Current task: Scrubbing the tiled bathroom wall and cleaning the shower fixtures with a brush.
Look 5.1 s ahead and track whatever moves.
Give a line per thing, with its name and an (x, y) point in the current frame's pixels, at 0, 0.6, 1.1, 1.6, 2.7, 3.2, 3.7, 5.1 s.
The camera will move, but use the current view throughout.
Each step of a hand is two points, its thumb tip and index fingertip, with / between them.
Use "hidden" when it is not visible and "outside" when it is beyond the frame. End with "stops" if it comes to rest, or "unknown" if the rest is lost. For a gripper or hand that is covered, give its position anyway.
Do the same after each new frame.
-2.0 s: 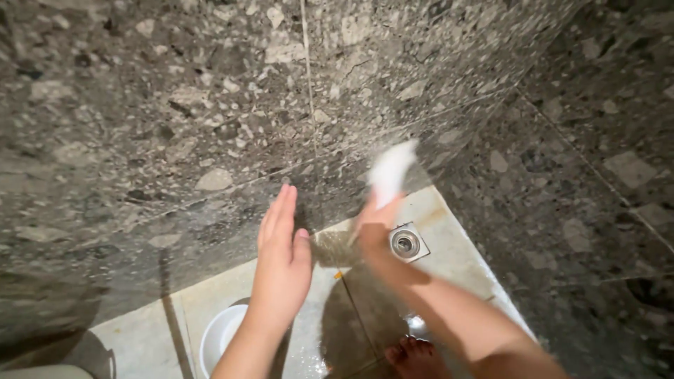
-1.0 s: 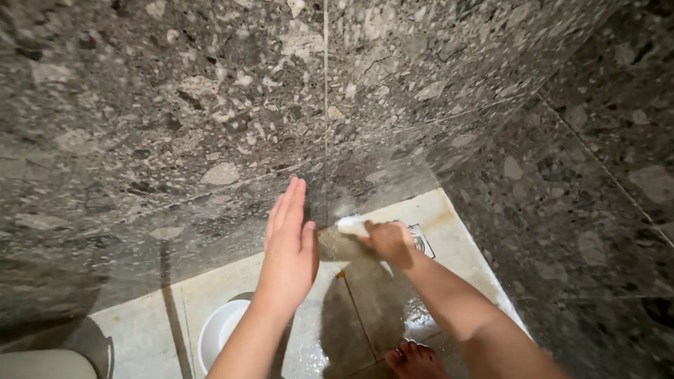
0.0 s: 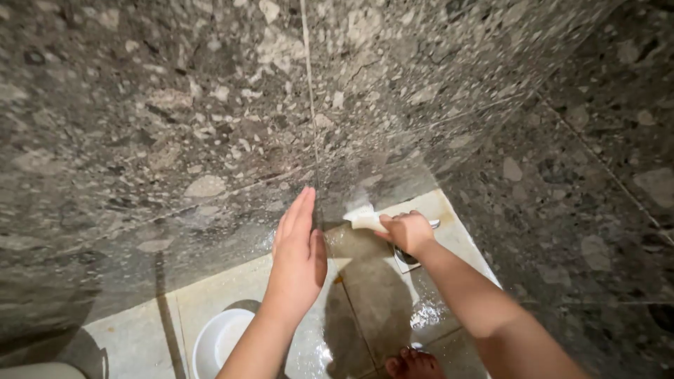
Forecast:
white hand scrub brush: (379, 222) (368, 231) (424, 214) (384, 206) (427, 201) (399, 215) (429, 208) (365, 279)
left hand: (313, 233)/(308, 190) (324, 234)/(321, 195) (323, 232)/(319, 194) (326, 233)/(323, 194) (330, 229)/(326, 188) (321, 229)/(315, 189) (320, 228)/(318, 189) (308, 234)/(307, 193)
right hand: (376, 230)/(390, 225) (358, 243)/(367, 227) (407, 221)/(422, 213) (375, 221)/(394, 216) (415, 206)/(431, 202) (397, 226)/(402, 225) (414, 218)/(420, 219) (368, 280)/(373, 271)

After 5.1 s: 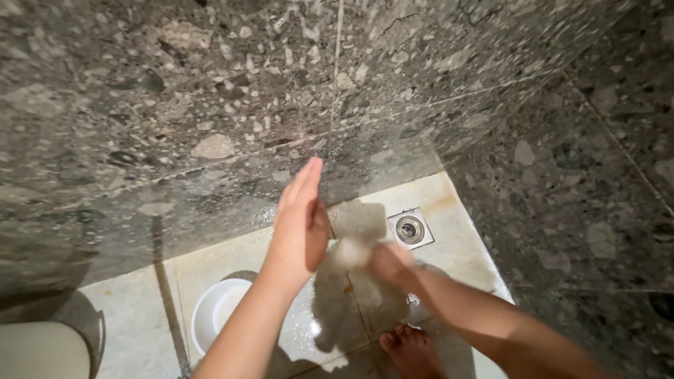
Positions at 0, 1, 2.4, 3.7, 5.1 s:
white hand scrub brush: (363, 256) (339, 233) (458, 212) (502, 301) (404, 287)
left hand: (316, 204)/(318, 162) (337, 222)/(334, 181) (353, 214)/(353, 174) (384, 245)/(390, 203) (363, 254)/(364, 216)
right hand: (367, 256)/(372, 249) (346, 236)/(342, 225) (452, 218)/(467, 219) (494, 298)/(509, 305) (406, 295)/(413, 281)

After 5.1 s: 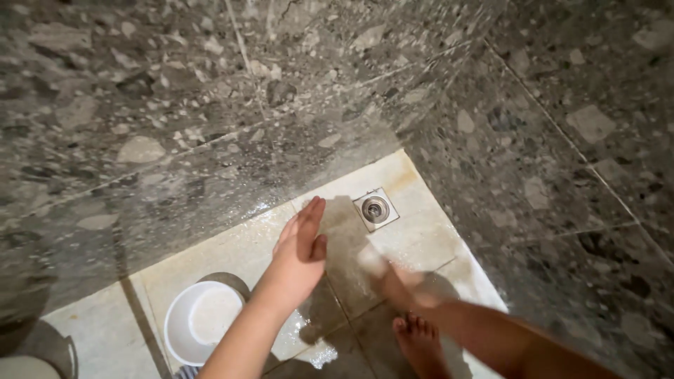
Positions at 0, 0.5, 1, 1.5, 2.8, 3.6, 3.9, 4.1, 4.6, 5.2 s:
white hand scrub brush: (376, 264) (361, 249) (389, 201) (353, 220) (380, 194) (314, 239) (292, 232) (282, 240) (282, 230) (282, 230)
white plastic water dipper: (206, 323) (206, 323) (206, 323) (206, 323) (206, 323) (206, 323) (206, 323) (206, 323) (206, 323) (192, 270)
left hand: (319, 238)/(316, 201) (320, 243)/(319, 205) (304, 240)/(302, 203) (315, 228)/(309, 192) (308, 231)/(305, 199) (281, 254)/(267, 218) (232, 277)/(215, 235) (222, 308)/(196, 264) (198, 333)/(164, 312) (39, 345)/(11, 305)
right hand: (378, 272)/(384, 257) (369, 247)/(379, 237) (382, 207)/(397, 201) (354, 218)/(365, 203) (373, 206)/(384, 201) (318, 253)/(320, 238) (310, 245)/(297, 221) (294, 267)/(288, 253) (218, 320)/(242, 319) (215, 281)/(215, 289)

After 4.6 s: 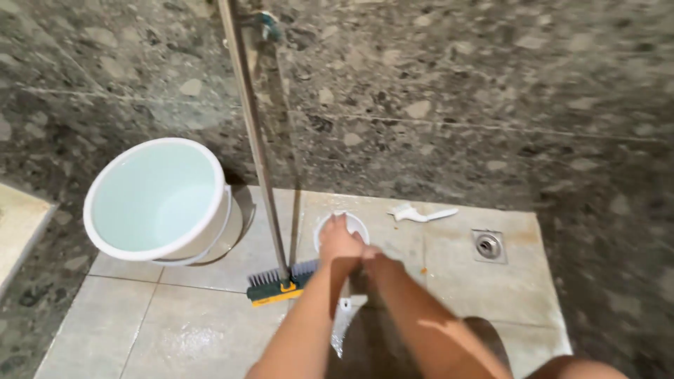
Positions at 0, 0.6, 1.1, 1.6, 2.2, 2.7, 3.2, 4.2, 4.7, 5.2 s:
white plastic water dipper: (343, 235) (355, 200) (327, 93) (299, 36) hidden hidden hidden outside (164, 142) (149, 174)
long-handled green and yellow floor brush: (256, 142) (256, 142) (256, 142) (251, 193) outside hidden hidden outside outside (60, 247)
left hand: (355, 230)/(340, 208) (332, 169)/(333, 146) outside outside unknown
right hand: (350, 241)/(357, 254) (361, 215)/(357, 221) (334, 114)/(340, 132) (341, 80)/(338, 94) unknown

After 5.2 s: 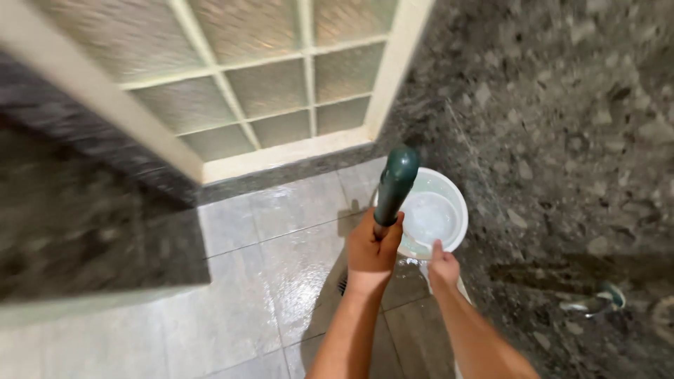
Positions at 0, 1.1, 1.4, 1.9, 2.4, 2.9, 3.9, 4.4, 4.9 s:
white plastic water dipper: (429, 219) outside outside hidden hidden hidden hidden hidden (89, 316)
long-handled green and yellow floor brush: (379, 232) outside outside outside hidden hidden hidden outside outside
left hand: (402, 217)/(395, 222) outside outside unknown

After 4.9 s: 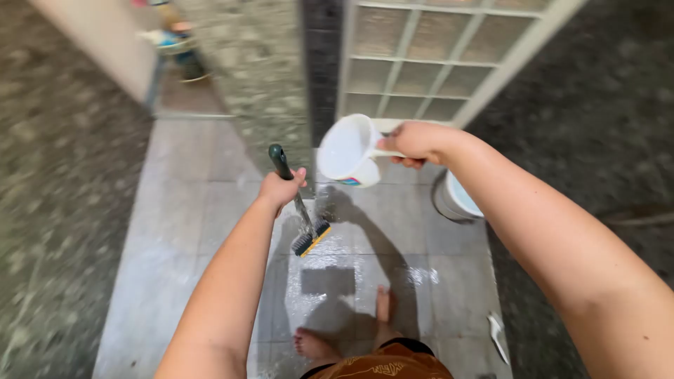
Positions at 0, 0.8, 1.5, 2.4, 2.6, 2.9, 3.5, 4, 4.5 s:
white plastic water dipper: (351, 151) (479, 184) stops
long-handled green and yellow floor brush: (296, 198) (410, 168) (369, 176) (256, 216) (247, 216) (239, 212) (243, 209) (249, 212) (237, 201)
left hand: (304, 172)/(301, 184) (420, 162)/(414, 159) (374, 169)/(370, 165) (271, 211)/(271, 211) (267, 206)/(265, 214) (263, 208)/(261, 202) (262, 207)/(262, 202) (277, 218)/(278, 206) (263, 192)/(260, 188)
right hand: (377, 144)/(391, 157) (505, 171)/(502, 171) (355, 162)/(368, 178) (242, 218)/(243, 215) (236, 222)/(246, 214) (222, 213)/(229, 209) (230, 207)/(240, 202) (247, 214)/(254, 211) (222, 187)/(234, 189)

